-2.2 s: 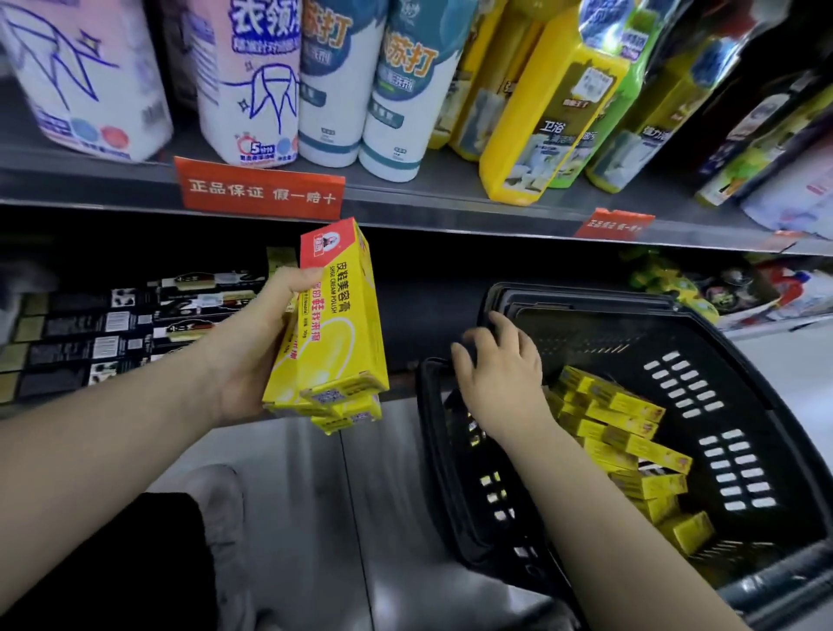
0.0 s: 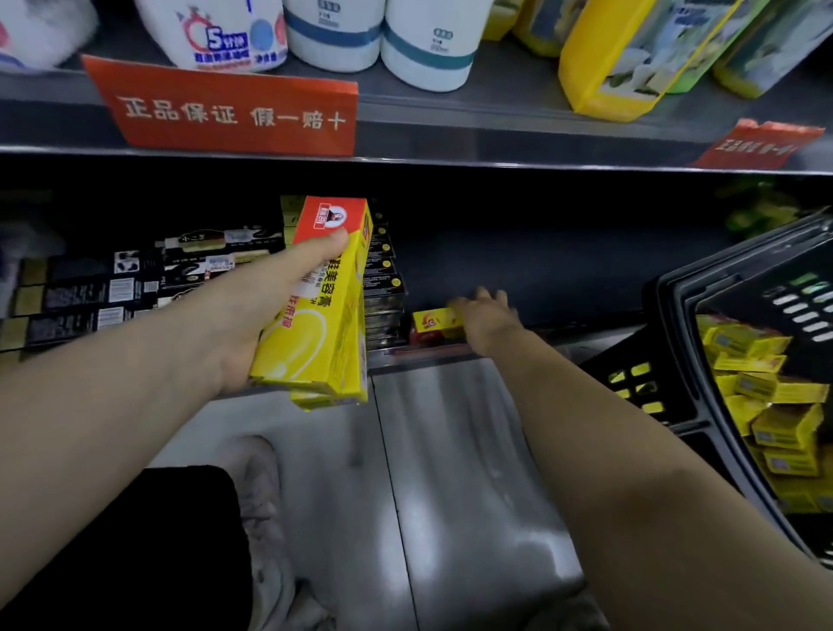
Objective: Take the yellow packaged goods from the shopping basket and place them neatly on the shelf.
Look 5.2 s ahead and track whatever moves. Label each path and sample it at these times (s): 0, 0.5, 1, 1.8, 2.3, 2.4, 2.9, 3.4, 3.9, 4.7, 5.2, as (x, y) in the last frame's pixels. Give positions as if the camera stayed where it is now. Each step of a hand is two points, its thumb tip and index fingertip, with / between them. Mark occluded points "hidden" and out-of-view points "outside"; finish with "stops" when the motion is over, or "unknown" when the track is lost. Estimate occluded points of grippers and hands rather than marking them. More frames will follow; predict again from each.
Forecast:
yellow shoe polish box: hidden hidden (370, 310) (439, 288) (438, 301) (438, 300) hidden hidden hidden (444, 301) (444, 301)
yellow shoe polish box: hidden hidden (400, 384) (341, 298) (353, 297) (353, 296) (402, 305) (447, 295) (429, 268) (435, 280) (450, 281)
right hand: (479, 327)/(453, 303) (463, 323)/(444, 285) (345, 320)/(381, 284) (448, 293)/(434, 268) (445, 334)/(447, 282) (447, 331)/(446, 281) (376, 328)/(386, 285) (465, 287)/(422, 282) (423, 273)/(434, 259) (430, 294)/(430, 262) (457, 277)/(465, 243)

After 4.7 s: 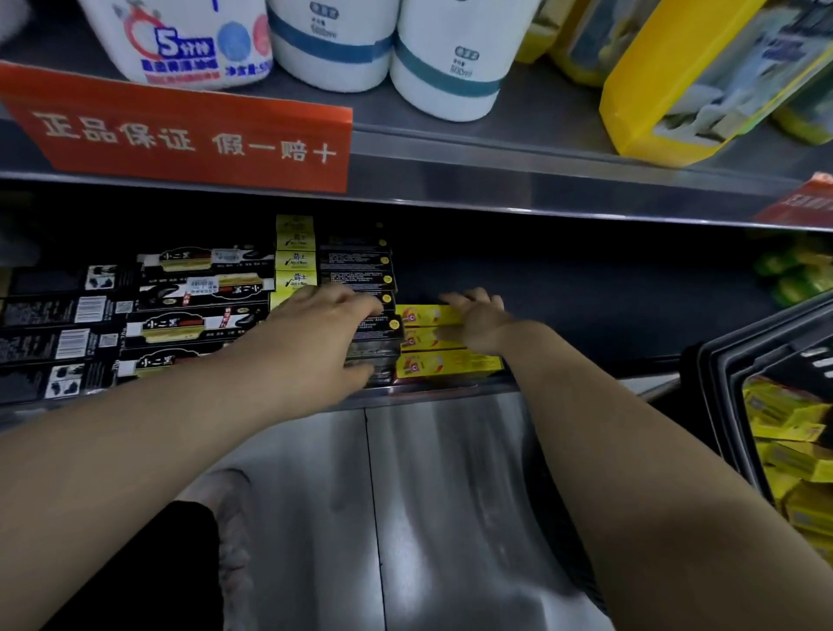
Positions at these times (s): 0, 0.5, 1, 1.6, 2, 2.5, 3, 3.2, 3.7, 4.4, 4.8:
yellow shoe polish box: hidden hidden hidden (829, 463) outside outside outside outside (810, 428) outside outside
yellow shoe polish box: hidden hidden hidden (791, 406) (791, 406) (791, 406) (791, 406) (785, 406) outside outside outside
left hand: (383, 356)/(394, 288) (472, 341)/(486, 262) outside outside/(799, 534) outside/(761, 522) outside outside outside (823, 415)/(825, 420) outside outside
right hand: (434, 330)/(437, 293) (464, 317)/(475, 277) (795, 425)/(804, 429) (817, 449)/(821, 467) (798, 459)/(797, 452) outside (786, 394)/(817, 415) (762, 396)/(748, 405) outside outside outside

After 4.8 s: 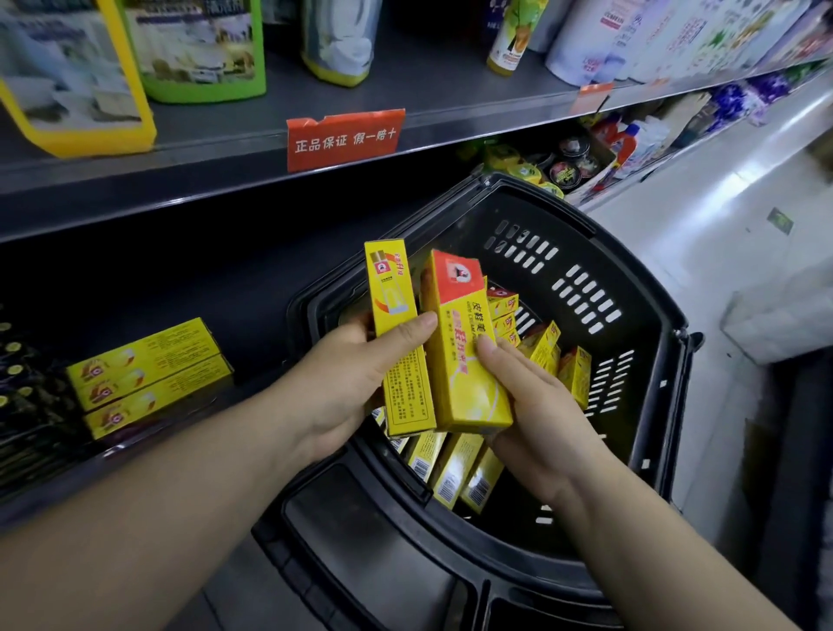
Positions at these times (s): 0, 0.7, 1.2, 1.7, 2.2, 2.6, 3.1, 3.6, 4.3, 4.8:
yellow shoe polish box: (398, 336) (402, 345) (389, 325) (371, 311) (409, 339) (410, 347) (410, 349) (400, 346) outside outside
yellow shoe polish box: (466, 341) (452, 331) (456, 337) (460, 342) (465, 348) (451, 354) (453, 355) (447, 349) (61, 446) outside
yellow shoe polish box: hidden (544, 344) (544, 344) (544, 344) (544, 344) (544, 344) (541, 343) (513, 331) (104, 383) (118, 314)
left hand: (437, 328)/(440, 330) (442, 340)/(447, 330) (428, 323)/(422, 316) (409, 304)/(404, 302) (448, 328)/(457, 325) (454, 345)/(458, 325) (451, 351)/(450, 322) (439, 342)/(449, 327) (13, 435)/(82, 399) outside
right hand: (476, 343)/(439, 335) (459, 322)/(430, 340) (445, 352)/(439, 342) (374, 345)/(397, 344) (467, 296)/(435, 313) (463, 282)/(413, 306) (525, 350)/(553, 350) (525, 347)/(527, 340) (136, 383)/(139, 383) (186, 300)/(144, 279)

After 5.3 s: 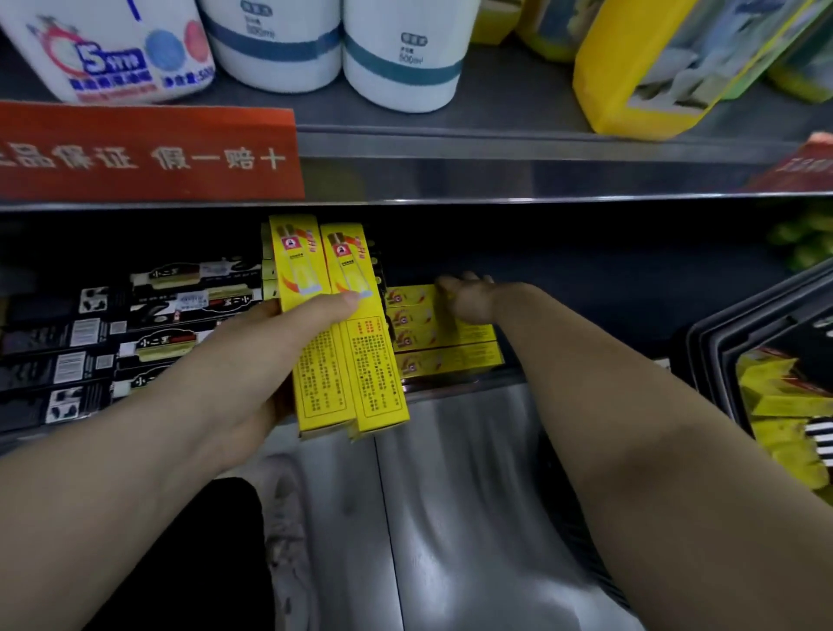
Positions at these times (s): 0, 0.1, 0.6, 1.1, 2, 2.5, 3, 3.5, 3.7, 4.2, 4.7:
yellow shoe polish box: (311, 323) (319, 322) (353, 322) (337, 325) (382, 328) (410, 335) (442, 227) (418, 256) stops
yellow shoe polish box: (364, 327) (373, 326) (411, 320) (456, 254) (446, 275) (436, 275) (426, 274) stops
left hand: (342, 301)/(344, 304) (354, 297)/(355, 299) (398, 289)/(404, 289) (377, 286)/(358, 301) (425, 307)/(412, 310) (455, 309)/(434, 313) (396, 336)/(393, 304) (409, 340)/(414, 298) (422, 343)/(427, 302) (669, 391)/(664, 338) outside
right hand: (459, 301)/(437, 276) (462, 306)/(440, 274) (374, 350)/(371, 292) (473, 277)/(484, 257) (466, 274)/(458, 254) (378, 398)/(397, 298) (450, 242)/(469, 208) (428, 261)/(419, 240) (430, 265)/(424, 240) (648, 294)/(631, 286) outside

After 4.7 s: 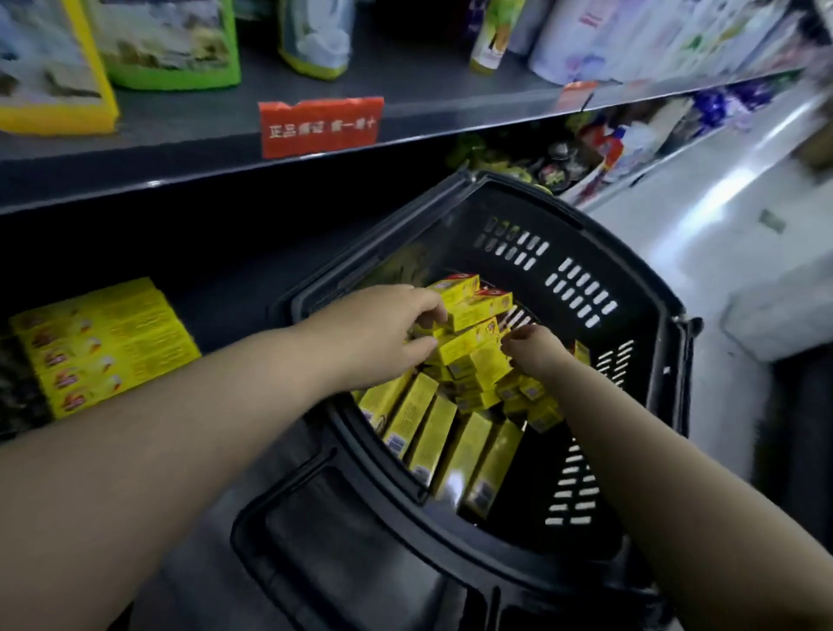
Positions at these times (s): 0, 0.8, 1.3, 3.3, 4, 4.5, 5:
yellow shoe polish box: (491, 360) (486, 367) (421, 266) (428, 314) (188, 368) outside outside
yellow shoe polish box: hidden hidden hidden (459, 315) (249, 349) outside outside
yellow shoe polish box: hidden hidden hidden hidden (281, 313) (68, 360) (118, 388)
left hand: (444, 335)/(452, 314) (450, 361)/(463, 351) (444, 295)/(406, 286) (462, 337)/(433, 316) (274, 399)/(284, 350) outside outside
right hand: (500, 341)/(501, 348) (497, 373)/(492, 375) (402, 341)/(408, 321) (448, 338)/(440, 348) (259, 344)/(297, 296) (116, 371)/(147, 334) (168, 379)/(144, 348)

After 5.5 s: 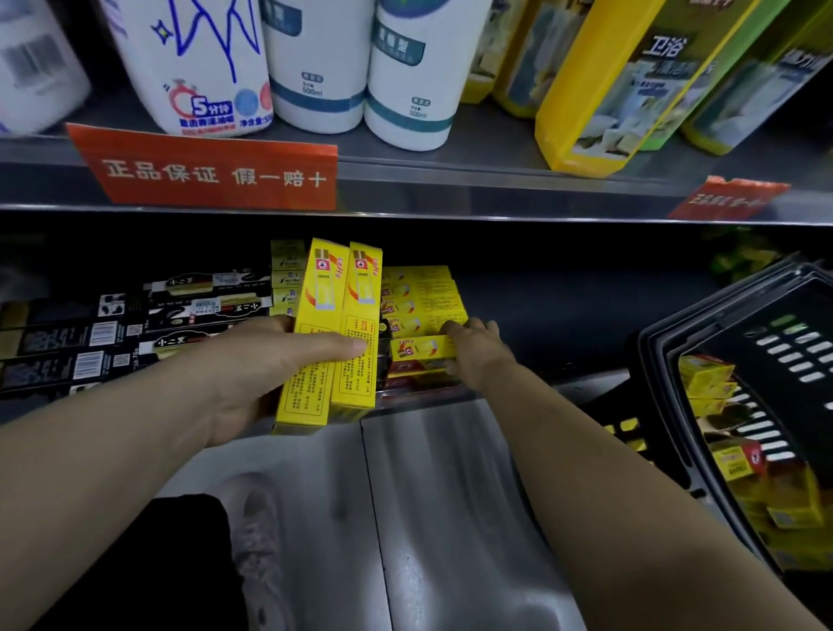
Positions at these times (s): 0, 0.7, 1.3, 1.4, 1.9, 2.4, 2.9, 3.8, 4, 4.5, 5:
yellow shoe polish box: (312, 334) (326, 339) (335, 319) (334, 325) (338, 312) (342, 317) (379, 340) (424, 304) (425, 310) (433, 309) (433, 309)
yellow shoe polish box: (359, 328) (373, 333) (453, 317) (464, 308) (430, 321) (427, 331) stops
left hand: (363, 353)/(357, 349) (374, 357)/(375, 350) (396, 323)/(374, 322) (391, 326)/(361, 325) (389, 318)/(368, 308) (390, 324)/(371, 311) (425, 349)/(381, 318) (382, 351)/(379, 286) (382, 349)/(380, 286) (409, 354)/(410, 293) (634, 402)/(658, 343)
right hand: (455, 358)/(445, 324) (460, 355)/(444, 307) (447, 295)/(436, 310) (456, 299)/(458, 299) (433, 330)/(423, 304) (457, 368)/(416, 309) (411, 286)/(407, 283) (422, 311)/(415, 289) (431, 291)/(424, 283) (466, 371)/(467, 293) (670, 356)/(673, 336)

